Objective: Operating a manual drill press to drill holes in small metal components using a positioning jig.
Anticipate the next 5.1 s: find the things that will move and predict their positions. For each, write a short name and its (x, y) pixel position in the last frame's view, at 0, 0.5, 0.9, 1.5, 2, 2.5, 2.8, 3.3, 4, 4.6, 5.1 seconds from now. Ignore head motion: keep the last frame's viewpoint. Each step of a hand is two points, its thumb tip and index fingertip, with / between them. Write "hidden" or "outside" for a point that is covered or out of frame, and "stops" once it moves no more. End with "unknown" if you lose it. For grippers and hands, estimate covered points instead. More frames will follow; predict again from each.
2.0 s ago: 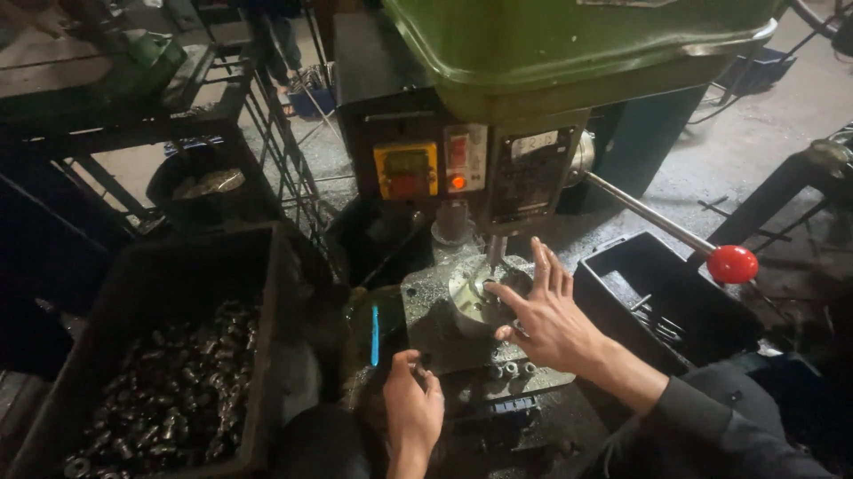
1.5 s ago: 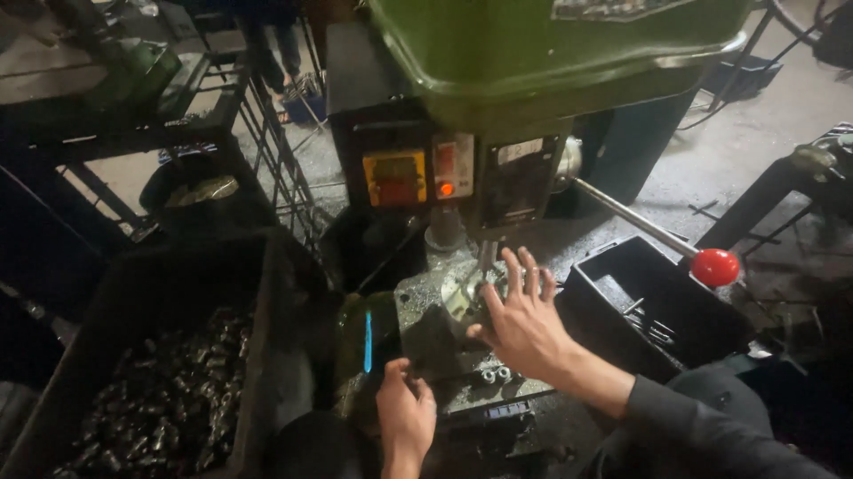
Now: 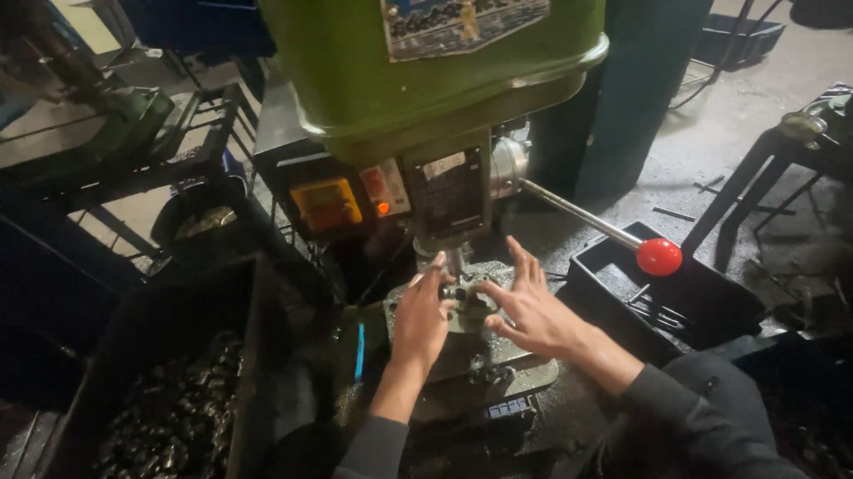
blue toothbrush: (360, 351) (360, 351) (360, 351) (360, 351) (360, 351) (355, 333) (346, 331) (354, 334) (444, 324) (443, 323) (340, 329)
drill press feed handle with red knob: (592, 221) (592, 221) (592, 221) (592, 221) (592, 221) (592, 221) (592, 221) (592, 221) (574, 233) (565, 211) (559, 228)
left hand: (448, 302)/(447, 256) (462, 299)/(447, 252) (451, 293)/(453, 265) (414, 305)/(436, 267) (364, 357)/(330, 347) (366, 360)/(357, 339) (362, 378)/(341, 342) (363, 377)/(351, 344) (450, 347)/(455, 319) (447, 362)/(441, 321) (355, 368)/(332, 329)
right hand: (479, 325)/(473, 289) (496, 319)/(499, 285) (512, 328)/(501, 307) (511, 339)/(498, 317) (495, 352)/(481, 339) (539, 395)/(529, 396) (544, 401)/(532, 397) (707, 219)/(696, 217) (639, 4)/(637, 36) (640, 297)/(650, 258) (610, 311)/(636, 278)

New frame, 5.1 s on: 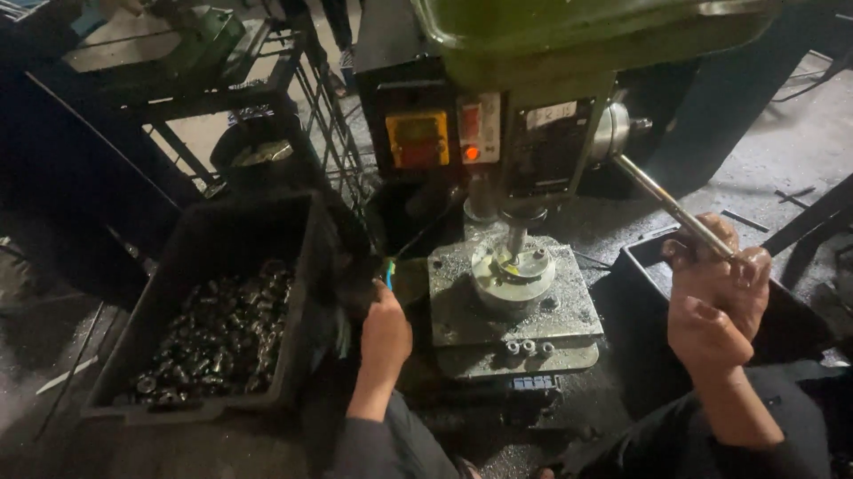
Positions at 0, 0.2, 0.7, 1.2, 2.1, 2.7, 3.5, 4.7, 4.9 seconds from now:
blue toothbrush: (389, 279) (392, 283) (388, 302) stops
small metal component: hidden hidden hidden hidden hidden (175, 340) (257, 332) (437, 367) (433, 371)
left hand: (394, 319)/(376, 278) (399, 322)/(385, 284) (399, 315)/(367, 292) (207, 380)/(177, 355) (183, 374)/(174, 378) (178, 346)/(176, 335) (257, 338)/(268, 320) (448, 367)/(453, 361) (448, 370)/(450, 370)
right hand: (690, 309)/(735, 279) (676, 332)/(717, 255) (563, 361)/(569, 308) (538, 364)/(544, 318) (553, 382)/(551, 348) (569, 380)/(566, 352) (554, 380)/(553, 344) (528, 310)/(513, 275) (536, 278)/(525, 240)

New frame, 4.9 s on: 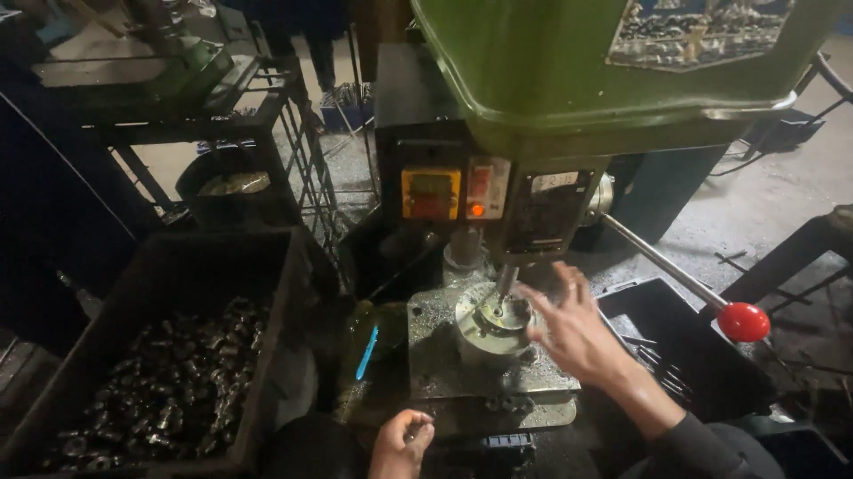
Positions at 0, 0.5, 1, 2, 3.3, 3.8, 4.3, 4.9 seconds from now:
small metal component: (414, 428) (421, 428) hidden hidden hidden (390, 398) (391, 403) (399, 409)
left hand: (430, 427)/(432, 427) (439, 428)/(440, 424) (421, 415)/(458, 387) (499, 329)/(503, 306) (605, 441)/(613, 420) (401, 393)/(402, 381) (404, 402)/(408, 391) (410, 403)/(414, 396)
right hand: (527, 333)/(515, 294) (526, 320)/(530, 277) (549, 336)/(562, 319) (521, 385)/(544, 345) (551, 456)/(537, 425) (448, 348)/(483, 292) (495, 355)/(498, 325) (511, 330)/(520, 292)

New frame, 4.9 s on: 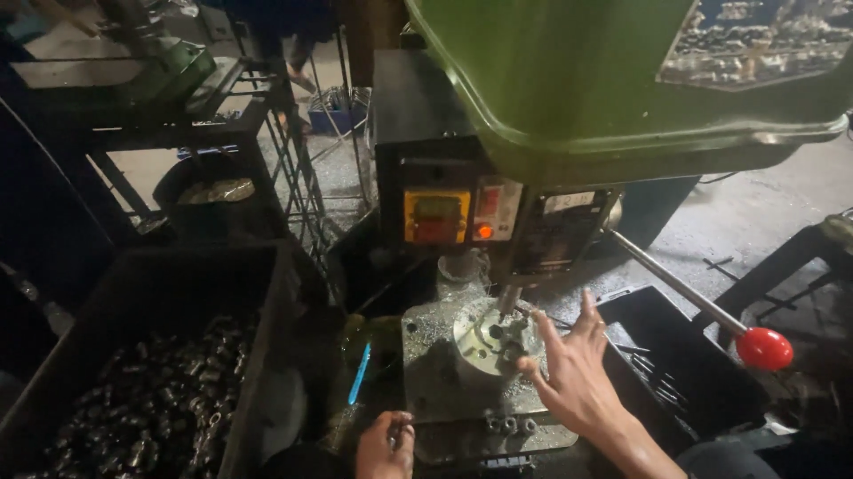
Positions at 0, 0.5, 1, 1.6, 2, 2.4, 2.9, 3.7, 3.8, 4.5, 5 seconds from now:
small metal component: (396, 434) (403, 427) (402, 427) (403, 429) (404, 433) (405, 428) (405, 431) (407, 429) (404, 426) (503, 331) (508, 342)
left hand: (407, 428)/(411, 419) (413, 426)/(416, 420) (410, 426)/(415, 421) (410, 427)/(417, 421) (411, 428)/(417, 423) (410, 427)/(415, 419) (410, 427)/(417, 422) (411, 425)/(416, 419) (401, 429)/(414, 415) (497, 339)/(491, 280) (496, 330)/(500, 287)
right hand: (519, 358)/(525, 313) (505, 374)/(494, 329) (499, 361)/(490, 340) (504, 377)/(492, 333) (508, 379)/(494, 327) (541, 336)/(530, 337) (506, 375)/(495, 333) (501, 355)/(505, 344) (503, 354)/(505, 339) (576, 436)/(585, 421) (585, 457)/(588, 451)

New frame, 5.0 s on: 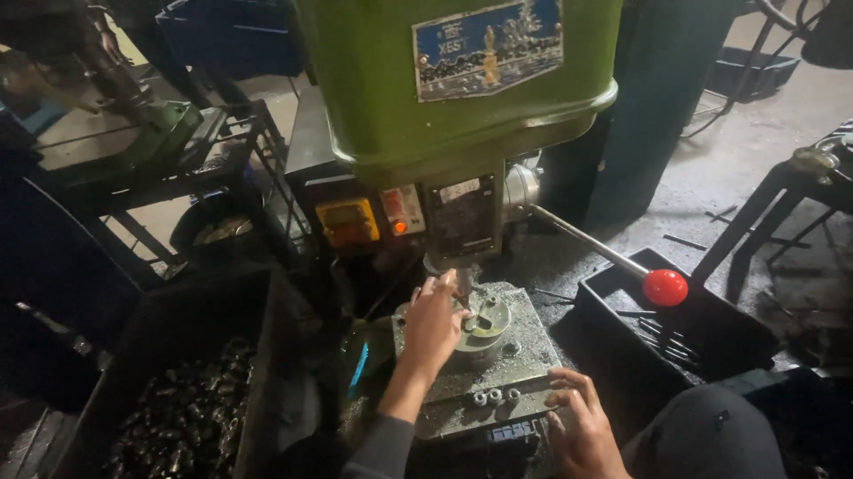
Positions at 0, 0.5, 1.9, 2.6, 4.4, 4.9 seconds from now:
blue toothbrush: (359, 367) (359, 367) (354, 348) (353, 352) (450, 339) (455, 335)
left hand: (457, 312)/(455, 273) (420, 329)/(418, 312) (360, 387)/(354, 360) (356, 380)/(349, 362) (445, 376)/(445, 348) (454, 373)/(452, 340)
right hand: (549, 413)/(549, 408) (516, 397)/(500, 374) (531, 461)/(519, 418) (526, 457)/(512, 423) (503, 305)/(513, 284) unknown

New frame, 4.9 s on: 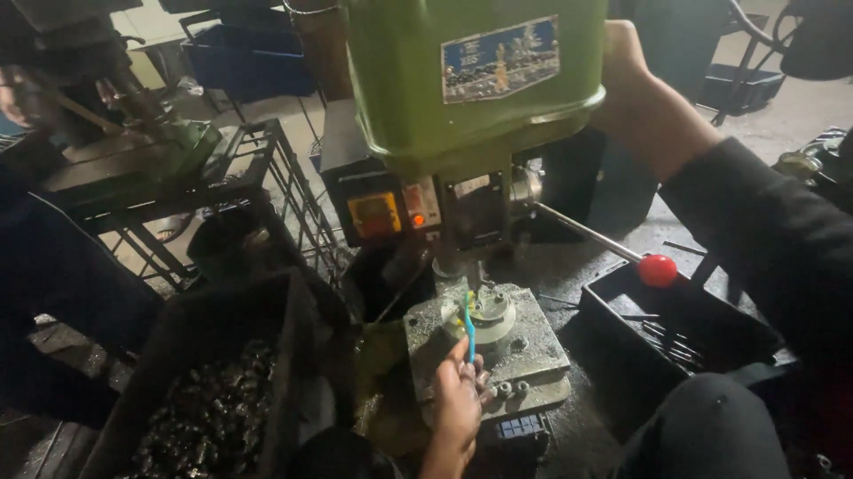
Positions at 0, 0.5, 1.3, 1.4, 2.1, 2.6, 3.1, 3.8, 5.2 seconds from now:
blue toothbrush: (469, 330) (470, 334) (472, 338) (455, 343) (379, 352) stops
drill press feed handle with red knob: (589, 239) (571, 239) (571, 216) (573, 220) (507, 231) stops
left hand: (469, 366)/(466, 336) (468, 372)/(465, 343) (475, 369)/(467, 334) (462, 379)/(451, 337) (392, 400)/(363, 353) (386, 355)/(346, 348) (395, 352)/(380, 340) (399, 353)/(385, 339) (193, 475)/outside

